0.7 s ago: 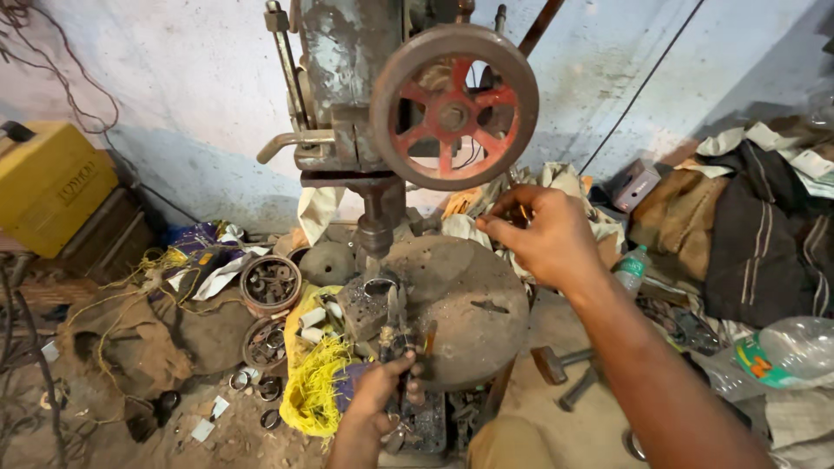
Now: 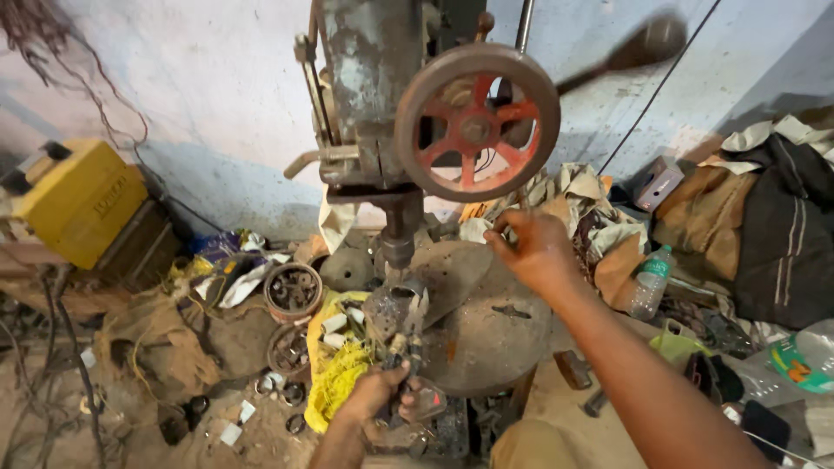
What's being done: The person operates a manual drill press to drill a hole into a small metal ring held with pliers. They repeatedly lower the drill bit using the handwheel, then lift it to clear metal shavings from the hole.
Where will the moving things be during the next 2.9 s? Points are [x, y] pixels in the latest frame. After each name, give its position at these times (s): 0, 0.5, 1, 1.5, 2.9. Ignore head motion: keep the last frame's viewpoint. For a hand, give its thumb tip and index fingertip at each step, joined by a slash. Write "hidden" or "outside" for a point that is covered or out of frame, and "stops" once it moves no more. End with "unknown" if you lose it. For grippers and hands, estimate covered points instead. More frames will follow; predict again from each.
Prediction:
metal pliers: [405, 344] [413, 337] [419, 338] stops
three-spoke drill press feed lever: [580, 81] [573, 61] [557, 39] [551, 32] [580, 96]
left hand: [406, 358]/[409, 372] [417, 353]/[426, 361] [425, 353]/[432, 359] [430, 351]/[434, 356] [436, 355]/[442, 357]
right hand: [488, 235]/[498, 230] [496, 251]/[507, 234] [521, 232]/[539, 219] [545, 192]/[566, 187] outside/[658, 17]

